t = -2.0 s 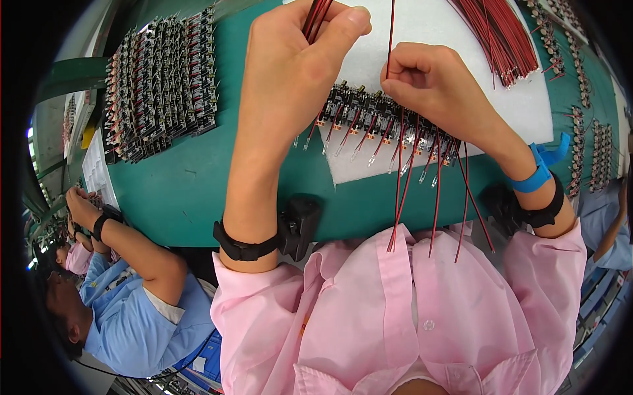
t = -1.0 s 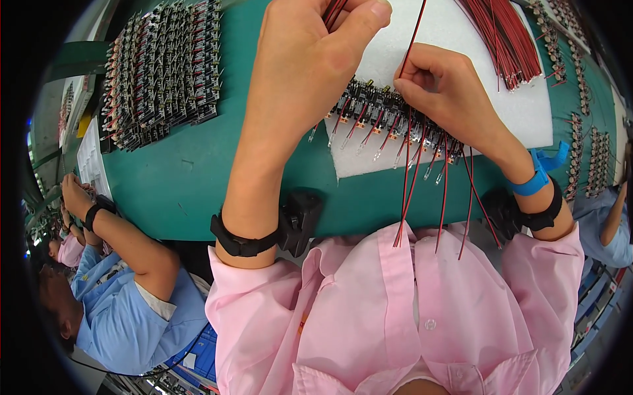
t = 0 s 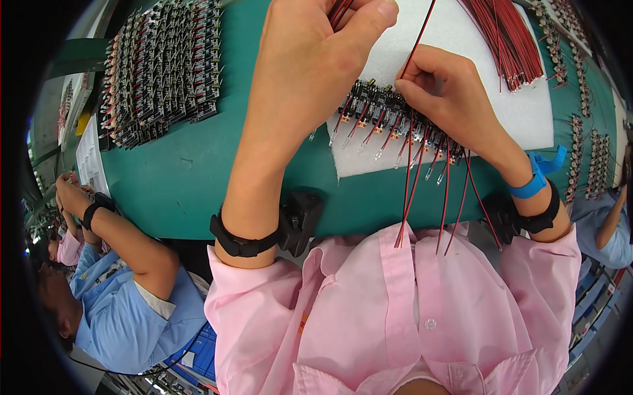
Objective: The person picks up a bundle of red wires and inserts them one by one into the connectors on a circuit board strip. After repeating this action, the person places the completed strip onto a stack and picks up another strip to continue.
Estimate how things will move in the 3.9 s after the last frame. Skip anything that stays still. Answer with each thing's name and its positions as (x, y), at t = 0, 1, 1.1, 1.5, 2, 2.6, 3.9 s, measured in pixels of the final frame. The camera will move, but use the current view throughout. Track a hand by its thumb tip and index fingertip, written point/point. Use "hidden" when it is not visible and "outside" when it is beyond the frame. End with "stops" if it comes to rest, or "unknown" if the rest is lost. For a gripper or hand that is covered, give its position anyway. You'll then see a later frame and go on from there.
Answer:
bundle of red and black wires: (339, 13) (320, 18) (329, 12) outside (374, 1) (375, 1) (337, 5)
red and black wire: (421, 32) (373, 148) stops
red and black wire: hidden (359, 18) (370, 11) outside outside outside (391, 25)
left hand: (388, 7)/(380, 28) outside outside (404, 14)/(397, 26) (399, 20)/(390, 35) (403, 20)/(392, 42) outside/(388, 22)
right hand: (408, 88)/(414, 84) (376, 56)/(384, 58) (373, 48)/(384, 56) (411, 1)/(409, 11) unknown

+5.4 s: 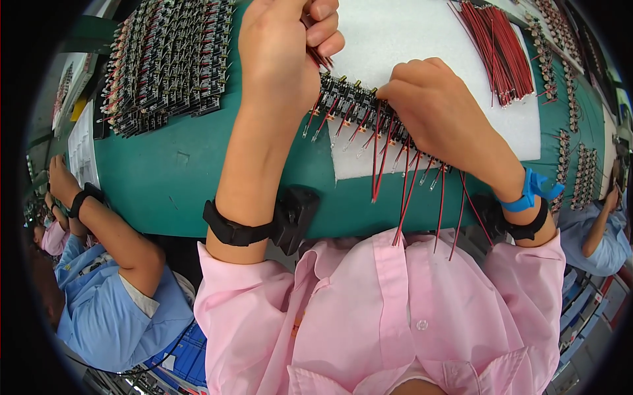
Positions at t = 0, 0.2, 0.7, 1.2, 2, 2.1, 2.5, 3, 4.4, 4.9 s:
bundle of red and black wires: (305, 30) (311, 26) (334, 27) (342, 29) outside outside outside (357, 5) hidden hidden
red and black wire: hidden hidden hidden (362, 11) outside outside outside outside (387, 29) (378, 31)
left hand: outside outside outside outside outside outside/(372, 12) (394, 7)/(384, 20) (386, 14)/(381, 31) unknown
right hand: (398, 103)/(391, 97) (401, 98)/(397, 94) (356, 59)/(368, 66) (367, 40)/(384, 55) (401, 2)/(394, 14) (403, 1)/(396, 11) (401, 7)/(403, 18) (403, 15)/(405, 25) (375, 78)/(383, 78) (375, 77)/(385, 77)

